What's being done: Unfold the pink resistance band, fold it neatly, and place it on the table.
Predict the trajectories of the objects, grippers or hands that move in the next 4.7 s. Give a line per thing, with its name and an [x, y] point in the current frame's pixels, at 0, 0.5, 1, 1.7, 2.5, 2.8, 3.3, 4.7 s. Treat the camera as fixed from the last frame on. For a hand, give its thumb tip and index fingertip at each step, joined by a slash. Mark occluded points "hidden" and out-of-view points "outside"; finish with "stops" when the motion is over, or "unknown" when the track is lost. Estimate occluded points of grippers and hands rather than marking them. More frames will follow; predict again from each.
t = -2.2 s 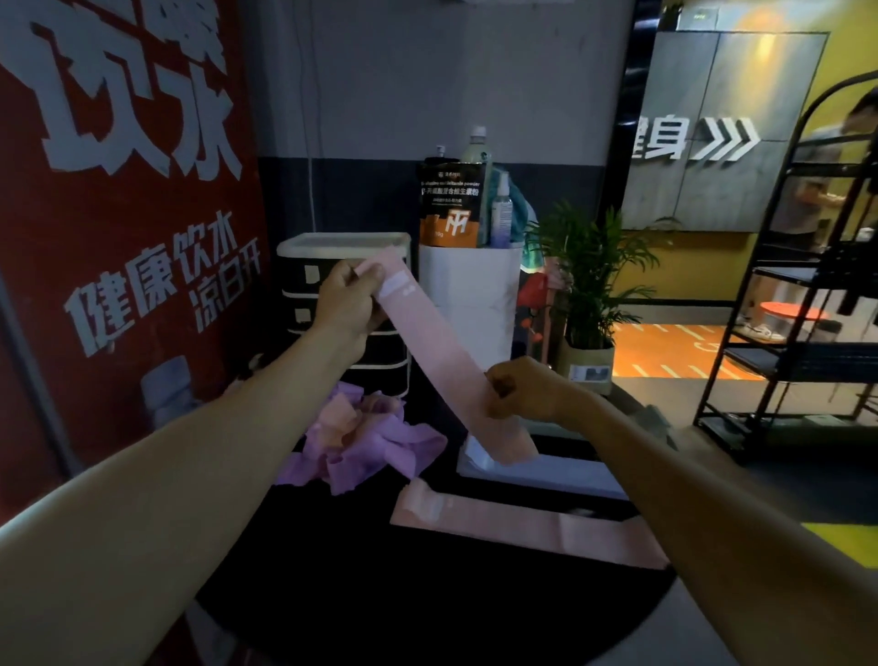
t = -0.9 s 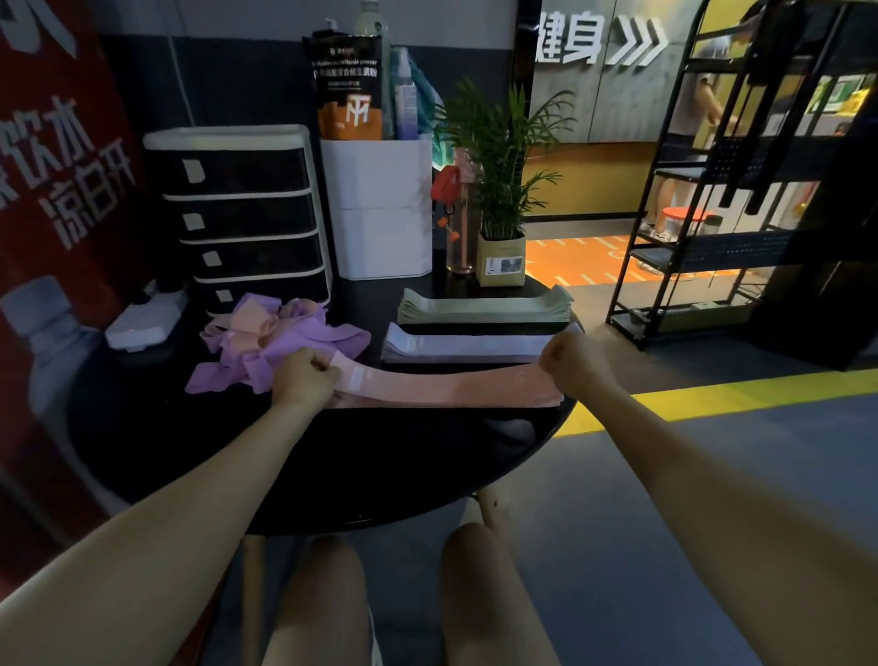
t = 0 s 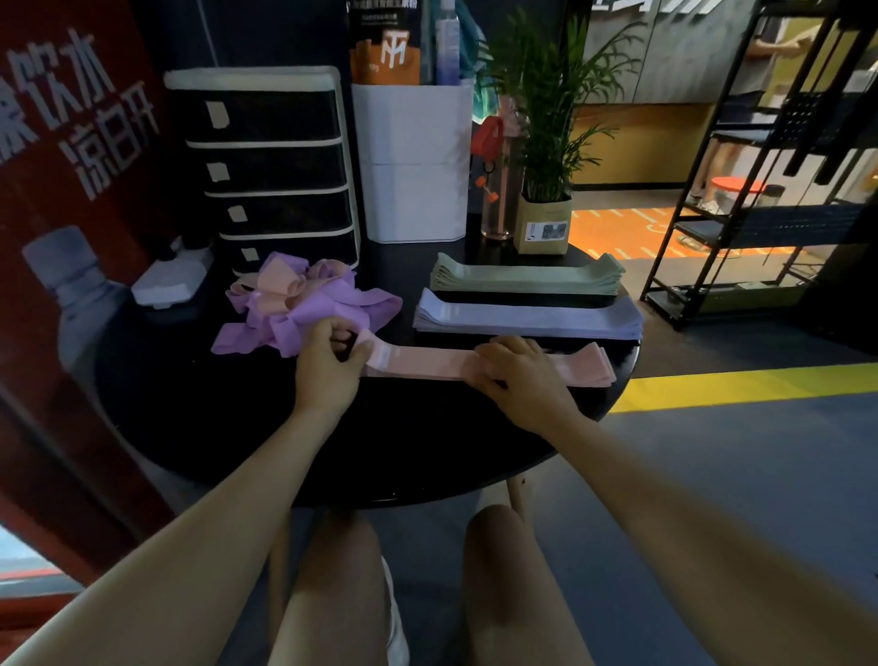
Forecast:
pink resistance band: [276, 284] [276, 284] [276, 284] [274, 288] [271, 219] [231, 206] [151, 214] [252, 221]
left hand: [365, 341]/[356, 330] [362, 351]/[364, 337] [343, 317]/[345, 306] [244, 282]/[243, 268] [245, 193]/[244, 193] [195, 93]/[189, 104] [144, 75]/[150, 98] [220, 213]/[225, 221]
right hand: [471, 376]/[474, 348] [474, 374]/[476, 348] [422, 336]/[425, 321] [284, 285]/[287, 258] [272, 147]/[251, 139] [250, 65]/[255, 44] [240, 89]/[229, 97] [363, 165]/[338, 154]

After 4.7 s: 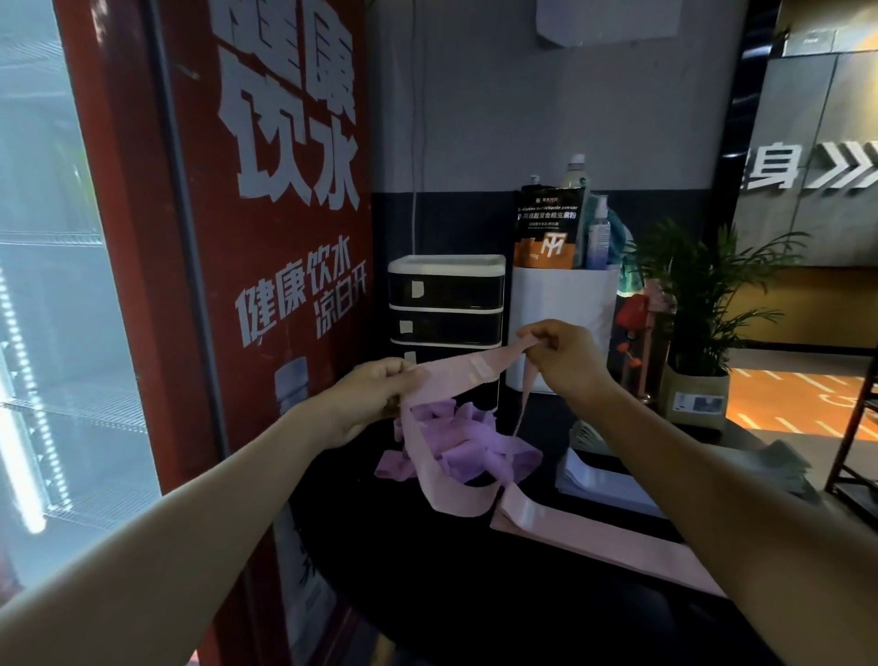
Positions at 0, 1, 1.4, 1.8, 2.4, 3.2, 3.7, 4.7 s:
pink resistance band: [446, 382] [444, 414] [458, 454] [498, 452] [498, 451] [468, 456] [478, 421] [456, 360]
left hand: [429, 376]/[431, 383] [359, 356]/[353, 360] [427, 405]/[427, 399] [472, 379]/[483, 377] [473, 366]/[477, 361] [469, 354]/[484, 354] [497, 393]/[471, 342] [434, 331]/[444, 345]
right hand: [536, 346]/[516, 335] [561, 401]/[558, 404] [514, 379]/[491, 363] [527, 363]/[504, 344] [512, 396]/[479, 383] [499, 343]/[494, 353] [500, 299]/[499, 315] [523, 322]/[538, 365]

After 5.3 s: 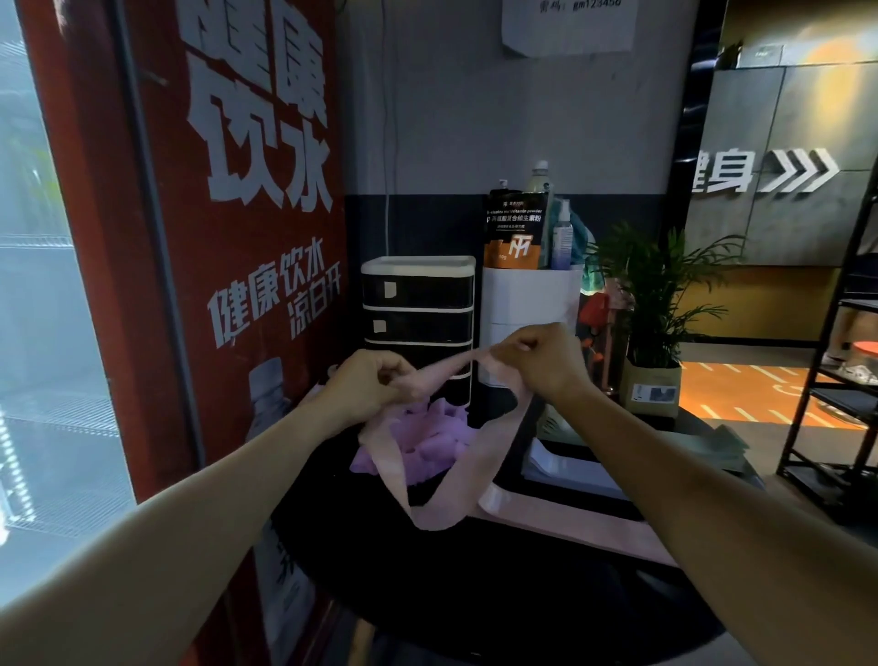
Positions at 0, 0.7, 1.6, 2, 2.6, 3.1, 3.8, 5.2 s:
pink resistance band: [473, 460] [474, 459] [448, 484] [501, 472] [493, 430] [519, 436] [557, 431] [587, 527]
left hand: [420, 396]/[420, 388] [363, 400]/[376, 392] [439, 364]/[453, 367] [465, 404]/[484, 367] [497, 302]/[498, 310] [500, 297]/[513, 318] [435, 350]/[446, 369] [483, 485]/[471, 478]
right hand: [498, 346]/[497, 358] [594, 395]/[586, 398] [449, 394]/[455, 403] [492, 354]/[498, 367] [503, 322]/[507, 316] [533, 306]/[519, 309] [619, 480]/[646, 479] [727, 540]/[729, 528]

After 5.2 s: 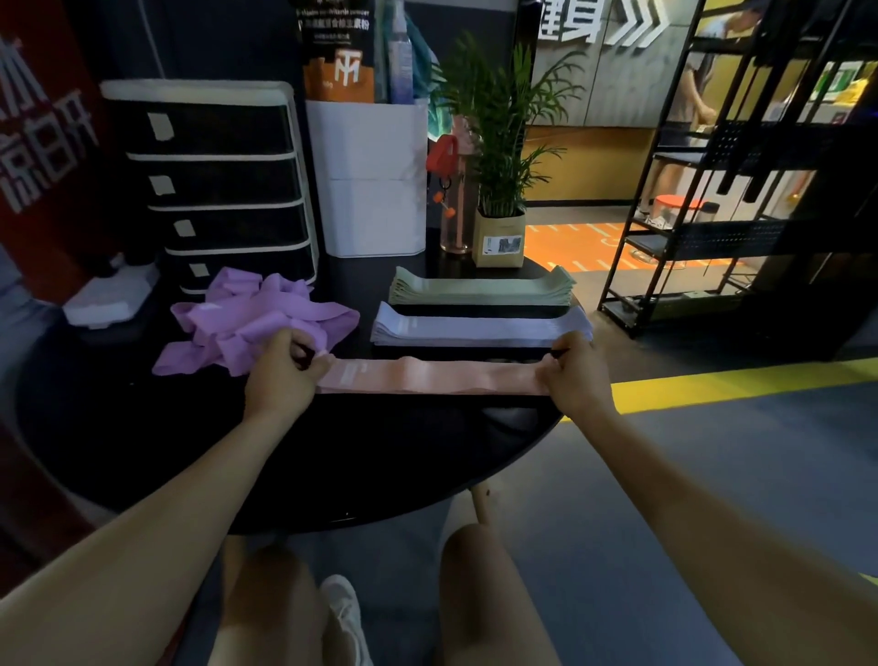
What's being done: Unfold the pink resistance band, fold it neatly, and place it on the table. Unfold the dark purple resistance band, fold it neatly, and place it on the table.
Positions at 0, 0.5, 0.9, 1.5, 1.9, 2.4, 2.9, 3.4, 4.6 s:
pink resistance band: [434, 376] [425, 377] [421, 377] [418, 376] stops
dark purple resistance band: hidden hidden hidden hidden hidden [260, 320] [228, 229] [256, 243] [272, 176]
left hand: [327, 357]/[311, 353] [319, 348]/[323, 347] [319, 346]/[323, 351] [318, 343]/[324, 348] [256, 308]/[260, 304] [259, 341]/[246, 331] [192, 224]/[193, 225] [127, 195]/[138, 197] [212, 215]/[180, 216]
right hand: [552, 362]/[555, 352] [408, 392]/[416, 344] [415, 379]/[421, 355] [408, 378]/[415, 353] [323, 333]/[326, 322] [292, 308]/[286, 317] [257, 213]/[253, 214] [310, 180]/[292, 184] [353, 140]/[332, 140]

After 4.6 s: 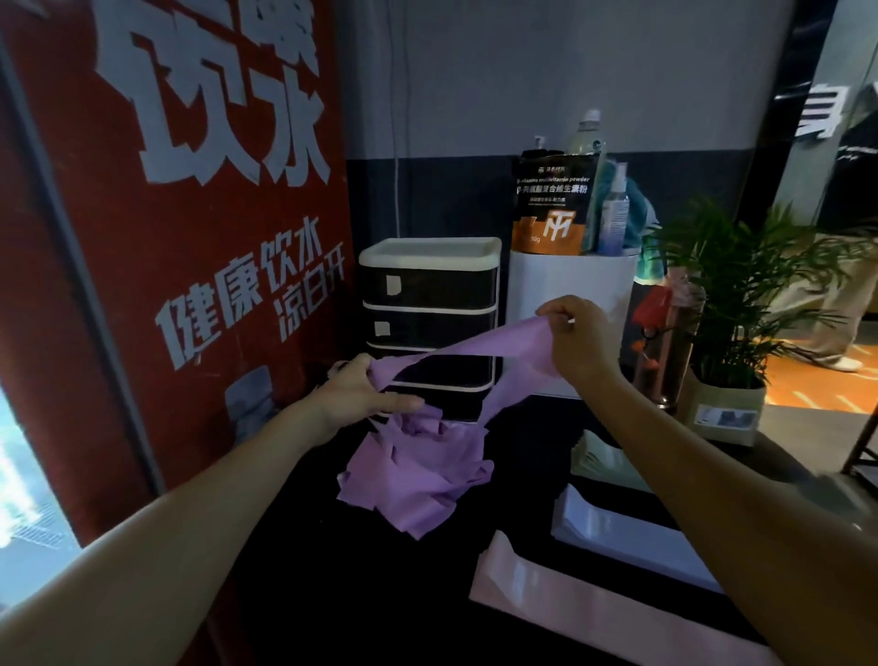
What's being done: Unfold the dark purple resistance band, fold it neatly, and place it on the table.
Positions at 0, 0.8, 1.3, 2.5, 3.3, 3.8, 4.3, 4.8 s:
dark purple resistance band: [480, 350] [435, 417] [423, 407] [380, 446] [394, 466] [436, 452] [512, 603] outside
left hand: [425, 400]/[393, 379] [342, 377]/[348, 373] [323, 391]/[329, 396] [365, 371]/[389, 368] [435, 396]/[433, 367] [456, 439]/[455, 430] [389, 530]/[372, 523] [381, 596]/[372, 580]
right hand: [565, 315]/[540, 312] [553, 389]/[550, 386] [537, 396]/[532, 391] [422, 341]/[418, 367] [425, 357]/[424, 352] [534, 338]/[537, 342] [683, 443]/[691, 454] [730, 659]/[723, 659]

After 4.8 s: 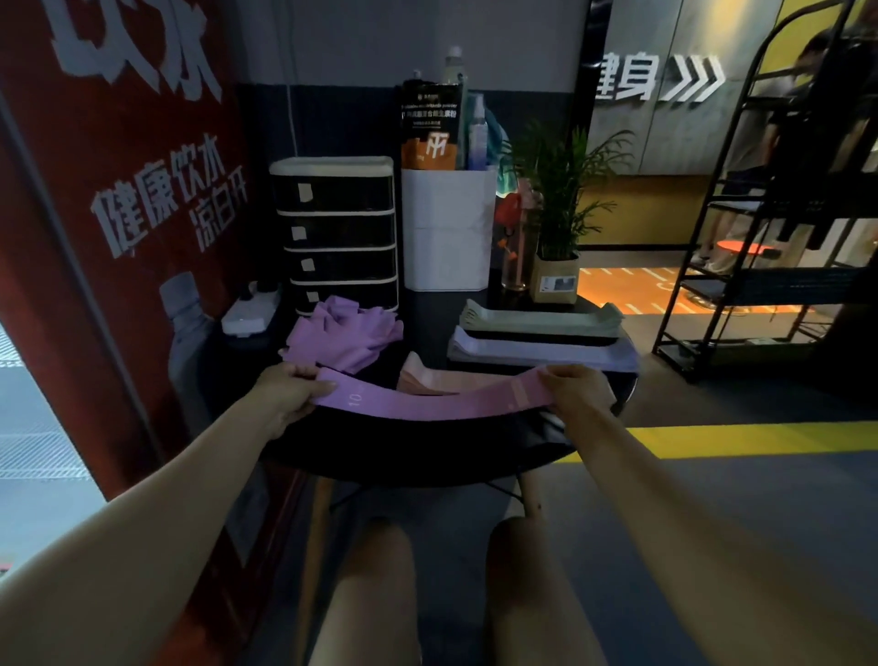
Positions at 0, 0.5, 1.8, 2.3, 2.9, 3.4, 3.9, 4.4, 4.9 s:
dark purple resistance band: [432, 406] [450, 439] [427, 400] stops
dark purple resistance band: hidden hidden [358, 333] [342, 334] [347, 279] [337, 271] [308, 291] [302, 257] [340, 319]
left hand: [336, 387]/[328, 379] [338, 425]/[324, 397] [336, 347]/[339, 331] [323, 334]/[331, 330] [301, 206]/[321, 230] [300, 181]/[313, 192] [284, 181]/[296, 189] [257, 245]/[258, 255] [322, 251]/[334, 260]
right hand: [540, 367]/[539, 372] [563, 424]/[565, 425] [393, 335]/[391, 329] [357, 329]/[354, 328] [337, 211]/[337, 214] [331, 185]/[333, 190] [300, 285]/[291, 270] [352, 247]/[351, 251] [343, 264]/[333, 269]

